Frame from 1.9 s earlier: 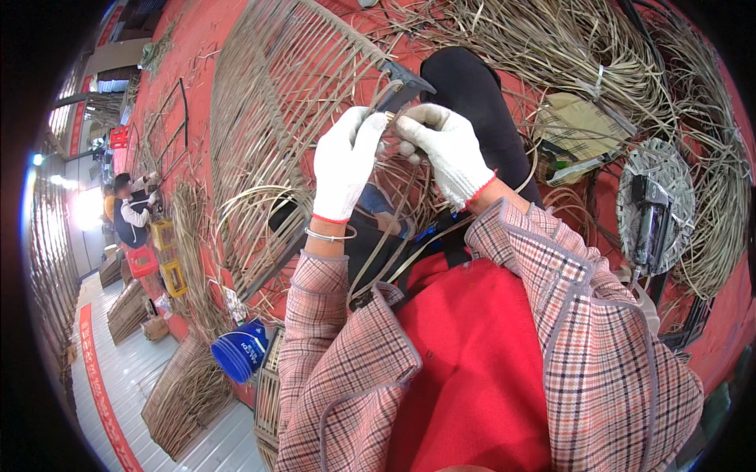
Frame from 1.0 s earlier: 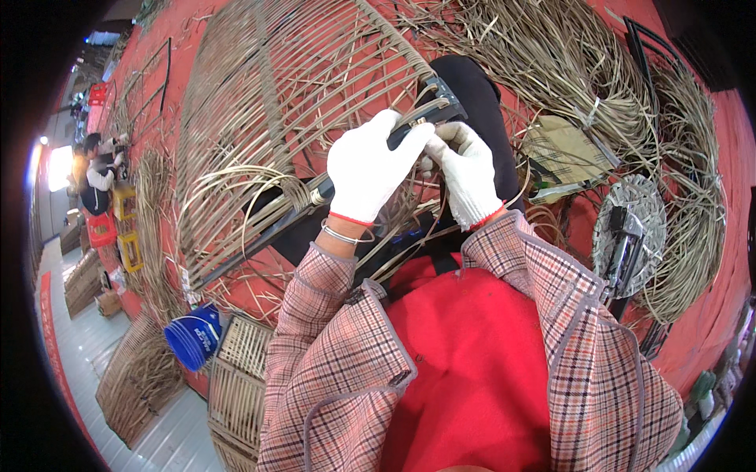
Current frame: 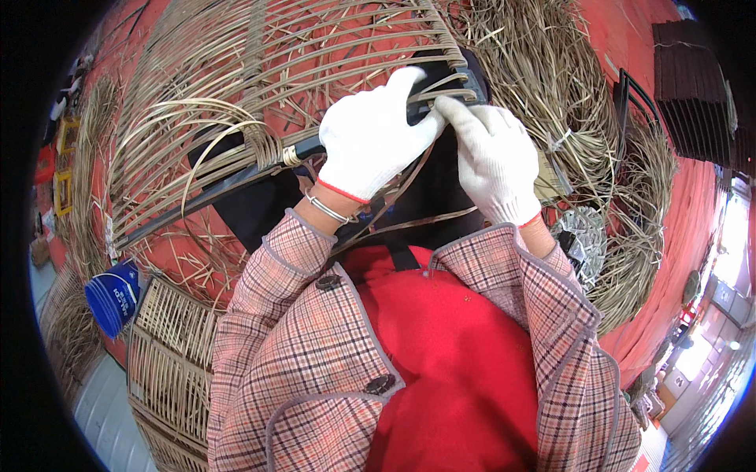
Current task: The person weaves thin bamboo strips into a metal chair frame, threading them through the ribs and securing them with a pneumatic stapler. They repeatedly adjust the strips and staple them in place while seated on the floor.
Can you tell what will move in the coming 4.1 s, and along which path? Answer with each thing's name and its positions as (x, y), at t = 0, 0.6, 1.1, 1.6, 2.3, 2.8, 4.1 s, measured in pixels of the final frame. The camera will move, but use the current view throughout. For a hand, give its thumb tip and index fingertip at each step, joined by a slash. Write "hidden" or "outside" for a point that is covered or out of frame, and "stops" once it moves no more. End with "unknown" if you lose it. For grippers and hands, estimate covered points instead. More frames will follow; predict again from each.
black pneumatic stapler: (569, 248) (565, 246) (575, 248) (629, 192) (578, 120) (579, 120) (565, 86)
few long thin bamboo strips: (411, 177) (406, 183) (419, 221) (429, 218) (438, 223) (434, 227) (449, 222)
left hand: (431, 113)/(415, 78) (448, 114)/(423, 72) (450, 114)/(425, 72) (455, 116)/(435, 67) (472, 120)/(452, 65) (464, 108)/(464, 79) (487, 121)/(478, 74)
right hand: (462, 136)/(442, 98) (577, 230)/(594, 218) (559, 263)/(572, 261) (603, 234)/(602, 239) (571, 183)/(577, 168) (577, 186)/(580, 144) (582, 146)/(586, 142)

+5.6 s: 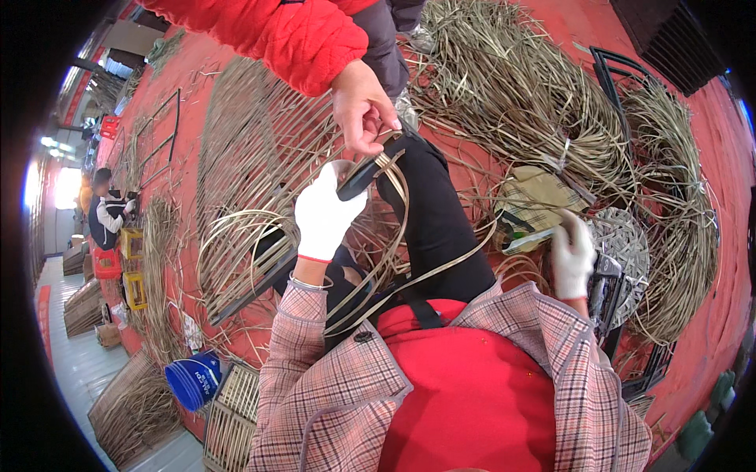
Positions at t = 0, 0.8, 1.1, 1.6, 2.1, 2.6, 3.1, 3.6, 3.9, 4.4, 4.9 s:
metal chair frame with woven ribs: (272, 165) (277, 164) (275, 163) (284, 148) (320, 92) (312, 119) (320, 116) (298, 156) (286, 166) (275, 172) (258, 188)
few long thin bamboo strips: (404, 212) (430, 192) (474, 202) (445, 198) stops
bunch of flat bamboo strips: hidden hidden hidden hidden hidden hidden hidden (540, 144) (548, 148) (562, 157) (479, 231)
left hand: (365, 190)/(346, 167) (368, 196)/(349, 169) (367, 198)/(348, 172) (363, 212)/(336, 187) (354, 200)/(336, 194) (362, 226)/(367, 198) (377, 208)/(361, 204) (374, 208)/(352, 185) (373, 212)/(350, 194) (370, 208)/(334, 174) (475, 272)/(498, 266)
right hand: (556, 234)/(565, 218) (449, 213)/(440, 203) (551, 219)/(553, 215) (529, 184)/(535, 182) (541, 161)/(541, 160) (527, 159)/(526, 151) (520, 154)/(525, 150) (534, 148)/(537, 148) (540, 156)/(540, 160) (564, 173)/(555, 178) (483, 297)/(477, 289)

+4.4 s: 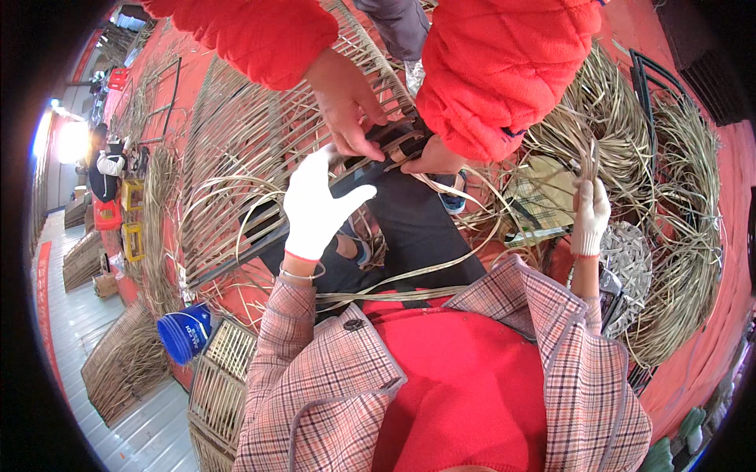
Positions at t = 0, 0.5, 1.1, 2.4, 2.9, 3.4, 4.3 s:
metal chair frame with woven ribs: (266, 147) (237, 180) stops
bunch of flat bamboo strips: (587, 163) (485, 234) (331, 318) (383, 233) (383, 198) (372, 231) (400, 209)
left hand: (371, 189)/(335, 147) (473, 282)/(499, 277) (180, 306)/(181, 323) (393, 260)/(410, 257) (396, 281)/(409, 274) (351, 248)/(365, 210) (389, 189)/(411, 186)
right hand: (586, 181)/(576, 183) (478, 300)/(473, 292) (480, 314)/(481, 303) (435, 264)/(426, 219) (362, 213)/(350, 218) (380, 254)/(364, 259) (410, 253)/(408, 255)

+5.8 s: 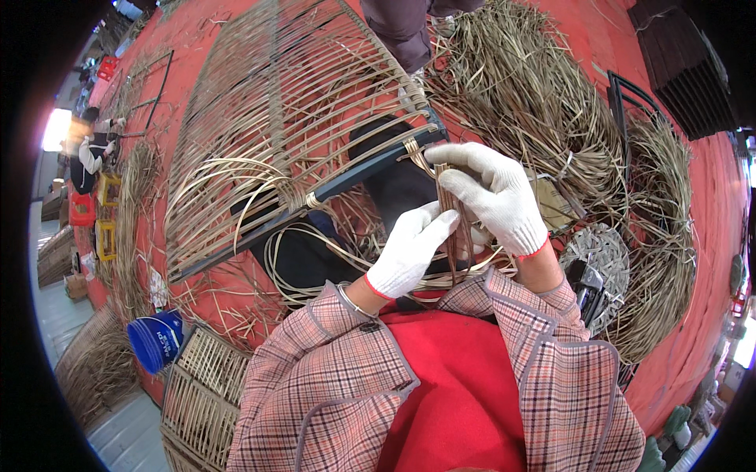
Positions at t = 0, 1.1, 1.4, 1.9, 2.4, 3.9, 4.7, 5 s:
bunch of flat bamboo strips: (452, 218) (438, 184) (433, 214) (345, 219) (358, 194) (359, 93) (327, 115) (344, 85)
left hand: (453, 214)/(468, 213) (440, 176)/(450, 178) (424, 221)/(415, 217) (290, 264)/(287, 260) (347, 242)/(343, 232) (406, 132)/(403, 133) (381, 146)/(379, 141) (390, 111)/(388, 113)
right hand: (444, 178)/(436, 157) (439, 160)/(435, 147) (436, 217)/(443, 213) (394, 208)/(394, 215) (383, 230)/(394, 226) (490, 193)/(486, 183) (574, 296)/(600, 296) (572, 297)/(597, 296)

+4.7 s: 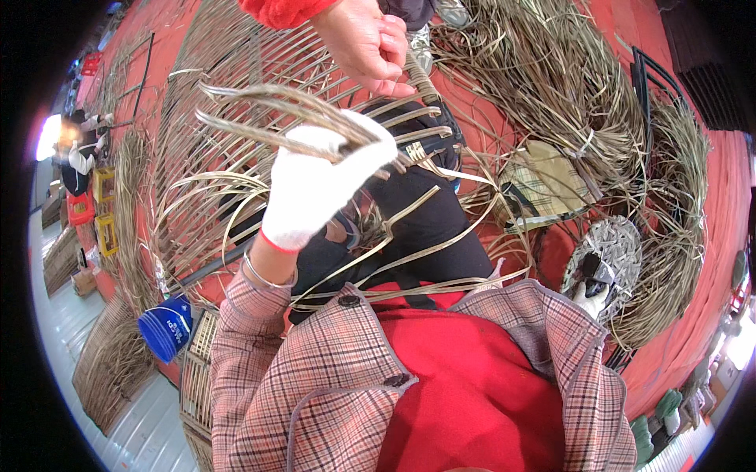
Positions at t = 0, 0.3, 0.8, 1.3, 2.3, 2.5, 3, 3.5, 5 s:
metal chair frame with woven ribs: (260, 142) (260, 142) (260, 142) (260, 142) (260, 142) (260, 142) (260, 142) (260, 142) (264, 167)
black pneumatic stapler: (593, 274) (594, 273) (602, 276) (597, 234) (566, 198) (571, 197) (567, 190) (567, 183) (562, 184)
bunch of flat bamboo strips: (313, 112) (334, 69) (376, 52) (376, 55) (395, 87) (385, 88) (397, 94) (412, 70) (449, 69)
left hand: (384, 150)/(382, 140) (396, 101)/(392, 101) (430, 105)/(428, 102) (433, 109)/(425, 104) (424, 159)/(420, 146) (421, 154)/(406, 144) (412, 174)/(406, 164) (439, 125)/(433, 117) (481, 129)/(447, 109)
right hand: (584, 284)/(609, 286) (581, 283)/(606, 285) (589, 286)/(606, 282) (586, 257)/(592, 249) (585, 265)/(592, 212) (591, 261)/(593, 209) (596, 248)/(596, 201) (595, 250)/(596, 193) (617, 215)/(602, 166)

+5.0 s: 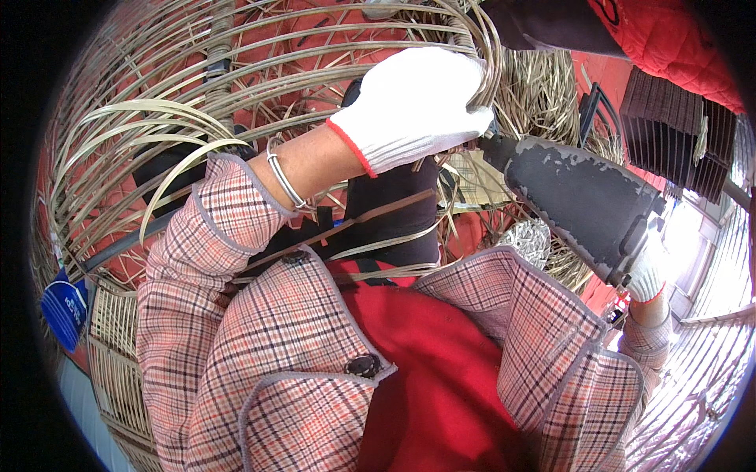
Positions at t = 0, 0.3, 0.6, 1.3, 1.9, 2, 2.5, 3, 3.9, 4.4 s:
metal chair frame with woven ribs: (224, 88) (227, 92) (232, 88) (222, 83) (228, 79) (227, 79) (227, 80) (227, 73) (267, 24) (256, 12)
black pneumatic stapler: (576, 201) (574, 173) (575, 153) (589, 175) (577, 176) (577, 175) (579, 152) (586, 160) (533, 214) (533, 252)
bunch of flat bamboo strips: (484, 53) (494, 58) (497, 64) (489, 41) (496, 46) (497, 45) (499, 47) (498, 47) (368, 2) outside
left hand: (495, 121)/(458, 87) (497, 121)/(453, 86) (500, 123)/(457, 87) (495, 118)/(455, 88) (500, 120)/(463, 86) (496, 121)/(464, 88) (496, 114)/(468, 85) (509, 121)/(467, 90) (430, 68)/(420, 67) (441, 42)/(456, 62)
right hand: (585, 228)/(582, 187) (590, 222)/(587, 177) (586, 217)/(583, 168) (583, 232)/(594, 184) (569, 239)/(581, 171) (567, 237)/(578, 171) (574, 214)/(574, 165) (585, 212)/(594, 147) (524, 245)/(534, 213) (529, 266)/(542, 259)

